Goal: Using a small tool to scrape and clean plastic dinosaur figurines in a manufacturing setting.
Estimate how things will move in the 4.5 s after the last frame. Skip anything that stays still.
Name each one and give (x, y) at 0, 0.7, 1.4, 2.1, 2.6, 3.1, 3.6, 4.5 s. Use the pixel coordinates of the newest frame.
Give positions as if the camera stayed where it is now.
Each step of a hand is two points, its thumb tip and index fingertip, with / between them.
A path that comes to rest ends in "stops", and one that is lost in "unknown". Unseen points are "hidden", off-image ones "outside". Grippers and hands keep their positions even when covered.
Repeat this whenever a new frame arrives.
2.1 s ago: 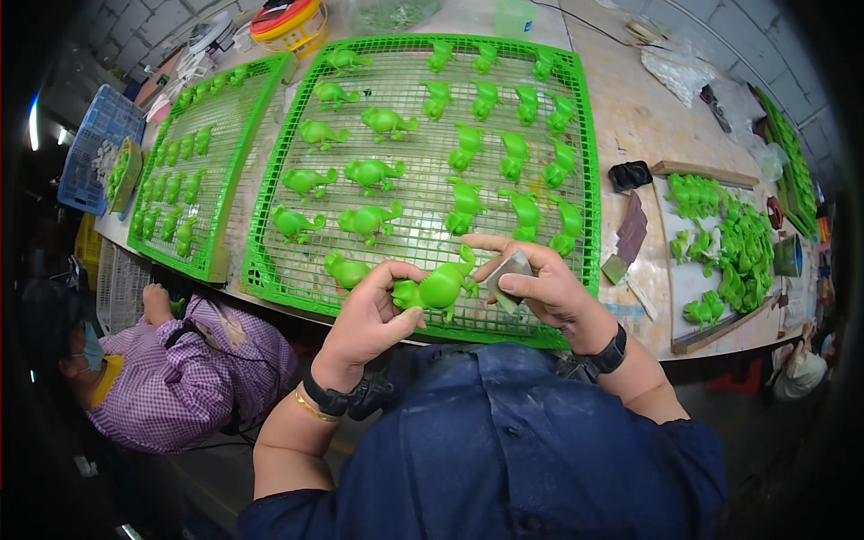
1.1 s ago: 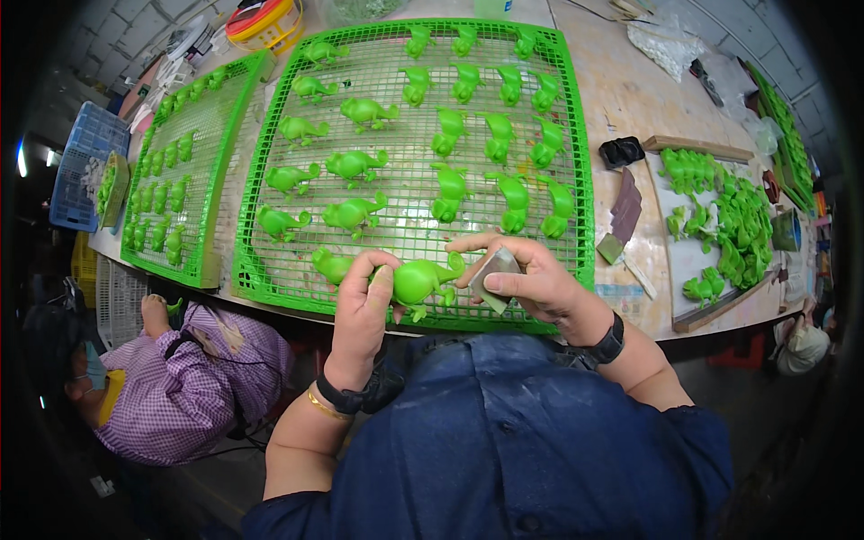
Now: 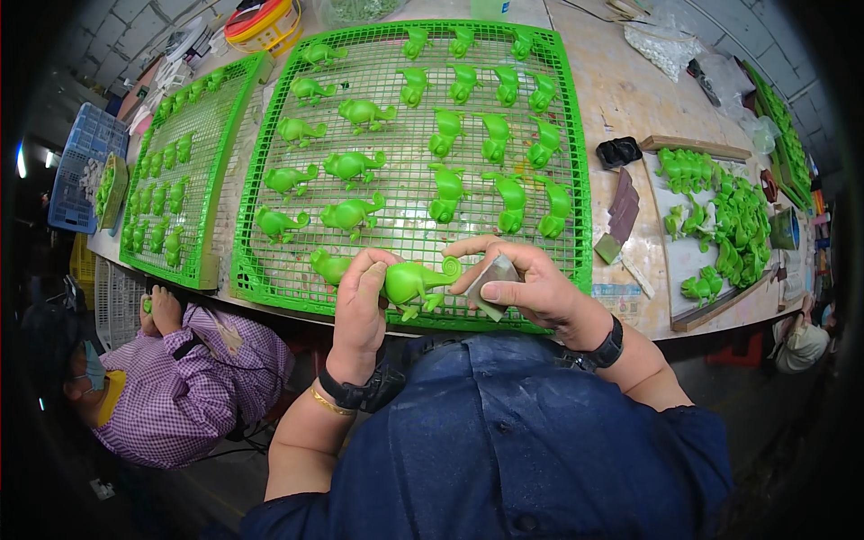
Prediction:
green plastic dinosaur figurine: (408, 282) (430, 277) (428, 272) (418, 261) (401, 237) (394, 238) (506, 259) (573, 279)
folded gray sandpaper: (493, 283) (495, 248) (489, 246) (502, 234) (500, 244) (492, 254) (627, 211) (580, 298)
left hand: (382, 266)/(394, 266) (413, 282)/(426, 263) (404, 280)/(427, 258) (404, 272)/(419, 240) (390, 252)/(390, 201) (388, 257)/(379, 196) (491, 293)/(486, 227) (538, 289)/(555, 237)
right hand: (486, 293)/(467, 284) (493, 240)/(462, 235) (488, 233)/(460, 232) (498, 227)/(474, 225) (487, 248)/(487, 239) (476, 260)/(479, 248) (615, 210)/(615, 204) (568, 315)/(566, 295)

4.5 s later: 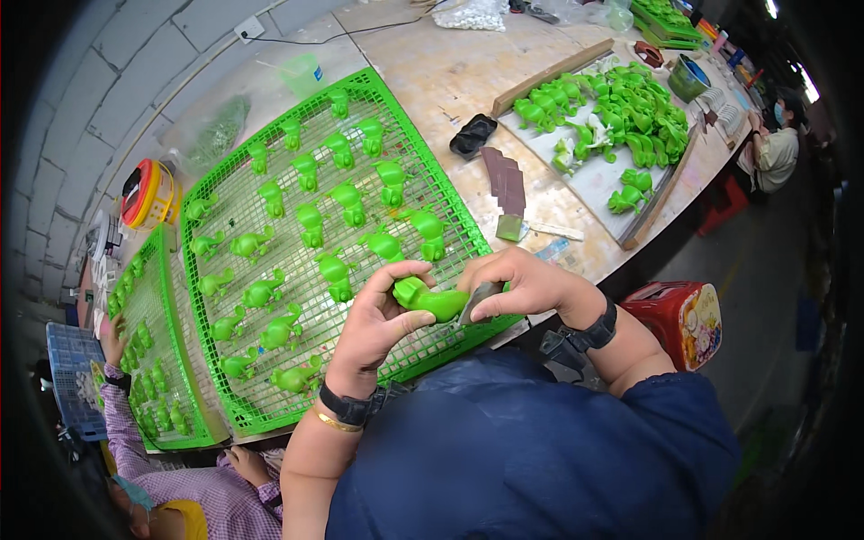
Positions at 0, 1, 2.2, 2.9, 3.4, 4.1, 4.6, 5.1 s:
green plastic dinosaur figurine: (435, 301) (612, 171) hidden (588, 180) stops
green plastic dinosaur figurine: (273, 197) (273, 197) (289, 203) (322, 338) (340, 354) (342, 354) (345, 354) (342, 347)
folded gray sandpaper: (481, 300) hidden hidden (334, 330) (368, 317) (374, 309) (376, 306) (372, 297)
left hand: (431, 318)/(423, 266) (384, 303)/(385, 285) (329, 358)/(329, 346) (313, 337)/(316, 313) (296, 350)/(331, 337) (322, 364)/(327, 341) (328, 364)/(328, 344) (347, 370)/(327, 339)
right hand: (476, 322)/(467, 304) (602, 179)/(603, 183) (298, 191)/(286, 196) (352, 336)/(344, 334) (370, 333)/(365, 329) (370, 306)/(364, 313) (371, 300)/(366, 308) (369, 292)/(363, 300)

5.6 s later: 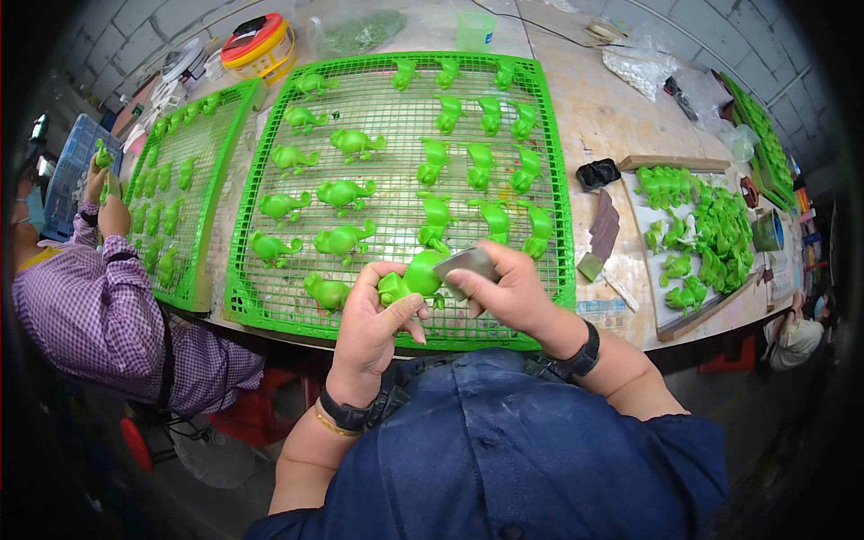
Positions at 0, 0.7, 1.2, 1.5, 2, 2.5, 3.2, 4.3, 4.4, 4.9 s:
green plastic dinosaur figurine: (420, 275) (423, 269) (428, 266) (428, 268) (425, 266) (423, 271) (422, 284) (441, 287) (441, 287) (445, 293)
folded gray sandpaper: (466, 269) (458, 269) (479, 254) (476, 263) (478, 267) (499, 251) (479, 254) (486, 248) (486, 248) (491, 252)
left hand: (419, 296)/(405, 271) (423, 289)/(408, 267) (423, 288)/(409, 262) (425, 292)/(410, 262) (423, 294)/(407, 262) (423, 295)/(403, 268) (401, 266)/(401, 277) (379, 268)/(424, 273) (380, 269)/(425, 274) (388, 283)/(428, 285)
right hand: (459, 269)/(455, 263) (442, 280)/(459, 269) (465, 256)/(473, 250) (462, 267)/(471, 257) (465, 262)/(480, 257) (490, 246)/(486, 241) (482, 241)/(450, 241) (490, 231)/(461, 235) (491, 231)/(461, 236) (494, 240)/(464, 240)

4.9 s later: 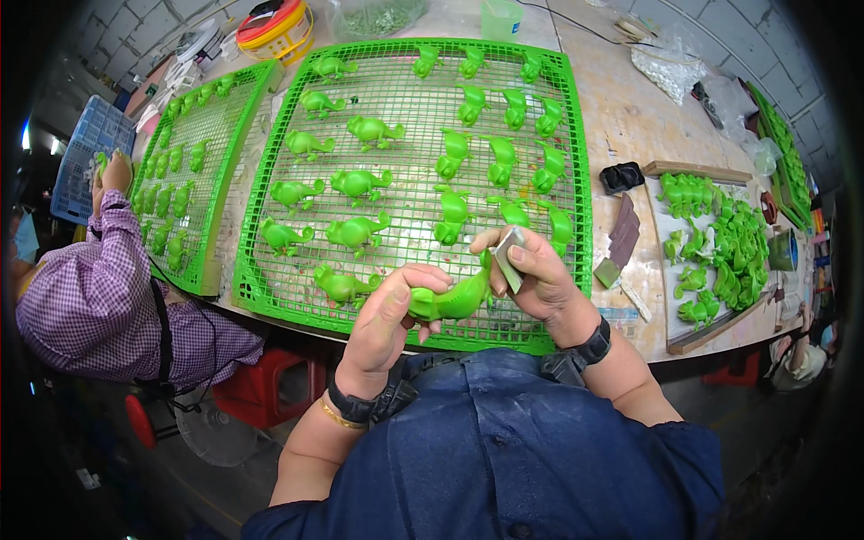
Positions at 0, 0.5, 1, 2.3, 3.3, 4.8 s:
green plastic dinosaur figurine: (458, 298) (458, 301) (433, 280) (434, 278) (420, 302) (419, 320)
folded gray sandpaper: (509, 258) (508, 258) (490, 265) (490, 244) (452, 273) (443, 276)
left hand: (400, 286)/(441, 288) (445, 325)/(448, 292) (438, 308)/(428, 272) (432, 294)/(413, 250) (407, 281)/(416, 242) (403, 258)/(445, 256)
right hand: (513, 246)/(481, 242) (514, 247)/(482, 243) (478, 267)/(479, 260) (476, 243)/(483, 237) (436, 281)/(447, 268) (431, 278)/(435, 264)

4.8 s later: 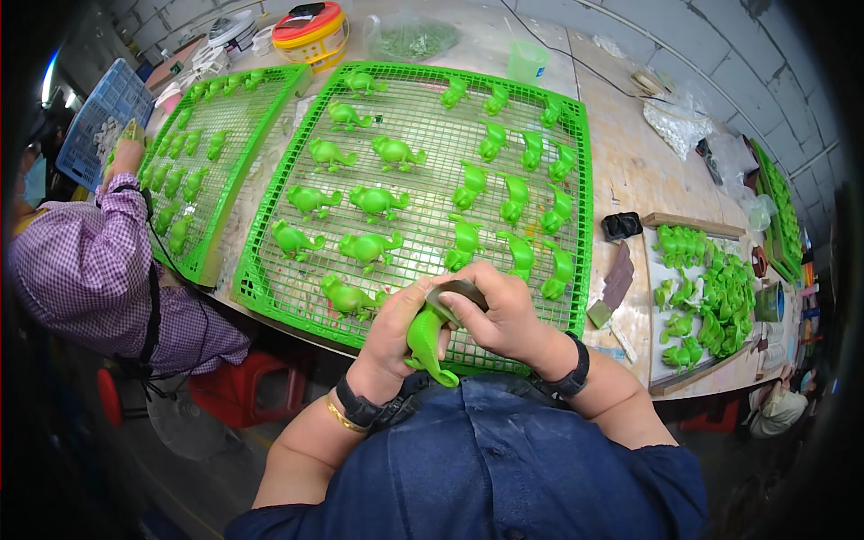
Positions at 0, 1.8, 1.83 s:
folded gray sandpaper: (456, 298) (463, 323) (463, 324)
left hand: (417, 277)/(456, 281) (444, 298)/(474, 316) (446, 302)/(474, 316)
right hand: (445, 299)/(450, 286) (470, 326)/(468, 311) (468, 328)/(465, 312)

